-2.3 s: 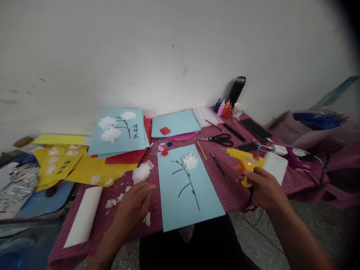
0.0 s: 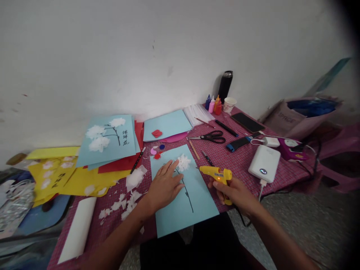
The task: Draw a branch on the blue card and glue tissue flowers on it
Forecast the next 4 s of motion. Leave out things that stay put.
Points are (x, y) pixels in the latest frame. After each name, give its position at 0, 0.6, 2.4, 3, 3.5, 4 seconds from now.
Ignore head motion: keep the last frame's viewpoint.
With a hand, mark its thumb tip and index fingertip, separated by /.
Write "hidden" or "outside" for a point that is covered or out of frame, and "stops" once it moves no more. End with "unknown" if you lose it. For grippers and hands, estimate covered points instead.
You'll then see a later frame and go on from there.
yellow hot glue gun: (219, 177) (216, 180) hidden hidden (233, 176) (193, 196)
small white tissue piece: (142, 229) (142, 229) (142, 229) (142, 229) (139, 227) (178, 212)
left hand: (182, 185)/(183, 177) (180, 179)/(181, 168) (113, 218)/(120, 212) (142, 237)/(138, 227) (137, 229)/(139, 232) (172, 217)/(177, 218)

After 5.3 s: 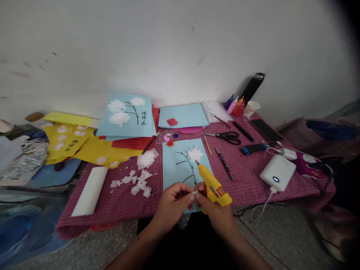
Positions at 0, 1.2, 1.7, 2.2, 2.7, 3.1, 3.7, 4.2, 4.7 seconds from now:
yellow hot glue gun: (212, 185) hidden (210, 149) (208, 150) (210, 149) (212, 148) (214, 150) (214, 150) (218, 152)
small white tissue piece: (194, 194) (190, 155) (191, 154) (191, 153) (192, 153) (194, 151) (197, 151) stops
left hand: (195, 195)/(193, 195) (188, 156)/(191, 156) (189, 153)/(192, 154) (189, 153)/(192, 154) (190, 152)/(193, 154) (193, 152)/(195, 153) stops

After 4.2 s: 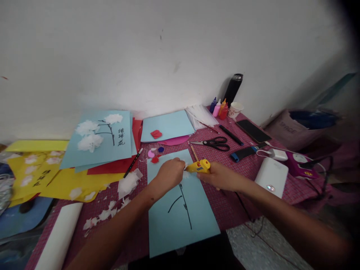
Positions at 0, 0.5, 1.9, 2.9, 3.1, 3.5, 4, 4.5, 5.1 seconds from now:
yellow hot glue gun: (200, 167) (204, 168) (251, 188) (245, 180) (237, 175) (224, 174) stops
left hand: (182, 167)/(183, 170) (182, 169)/(183, 171) (182, 170)/(181, 172) (154, 186)/(160, 182) (144, 211)/(151, 206) (129, 232)/(134, 224) (112, 235)/(112, 225) (110, 247)/(110, 233) (120, 243)/(121, 241)
right hand: (198, 177)/(202, 180) (202, 178)/(202, 179) (249, 193)/(240, 197) (243, 185)/(240, 184) (237, 179)/(234, 178) (222, 170)/(225, 175) (220, 197)/(221, 190) (211, 207)/(213, 199) (211, 208)/(212, 199)

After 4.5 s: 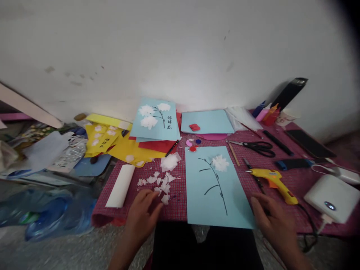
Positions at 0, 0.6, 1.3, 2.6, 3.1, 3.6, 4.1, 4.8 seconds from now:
yellow hot glue gun: (271, 178) (271, 178) (271, 178) (282, 175) (237, 175) (216, 172) (214, 171) (216, 173)
small white tissue piece: (165, 200) (166, 200) (174, 194) (193, 194) stops
left hand: (159, 202)/(159, 192) (165, 203)/(165, 202) (173, 199)/(174, 196) (189, 196)/(191, 198) stops
right hand: (252, 201)/(252, 196) (250, 203)/(251, 197) (273, 204)/(272, 198) (273, 186)/(279, 183) (232, 185)/(238, 190) (217, 180)/(219, 184) (214, 178)/(218, 184) (216, 181)/(218, 186)

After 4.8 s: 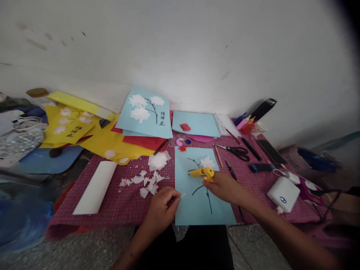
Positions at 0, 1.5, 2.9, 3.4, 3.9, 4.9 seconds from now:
yellow hot glue gun: (204, 174) (254, 186) stops
small white tissue piece: (182, 195) (188, 172) (188, 171) (189, 171) hidden hidden
left hand: (179, 197)/(181, 200) (188, 172)/(188, 173) (188, 172)/(191, 173) stops
right hand: (205, 181)/(206, 186) (246, 189)/(241, 193) stops

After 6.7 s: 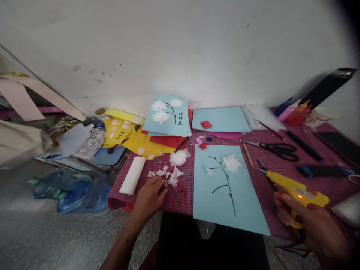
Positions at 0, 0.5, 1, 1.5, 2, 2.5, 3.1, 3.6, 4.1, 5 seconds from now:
yellow hot glue gun: (296, 194) (307, 197) (259, 197) (259, 197) (257, 197) (256, 198) (259, 177) (224, 156) (219, 157) (221, 159)
small white tissue piece: (165, 185) (187, 195) (232, 207) (231, 204) (231, 204) (230, 207) (206, 184) (202, 160) stops
left hand: (166, 188)/(168, 184) (182, 194)/(184, 196) (228, 205)/(230, 207) (231, 210)/(232, 205) (231, 204)/(233, 205) (231, 206)/(232, 205) (206, 184)/(205, 183) (201, 160)/(204, 163) (200, 160)/(206, 162) (202, 159)/(209, 159)
right hand: (279, 194)/(277, 197) (279, 200)/(277, 193) (236, 206)/(242, 200) (234, 202)/(240, 195) (235, 201)/(239, 196) (234, 203)/(237, 197) (249, 188)/(247, 189) (223, 163)/(233, 171) (219, 164)/(228, 170) (222, 165)/(229, 173)

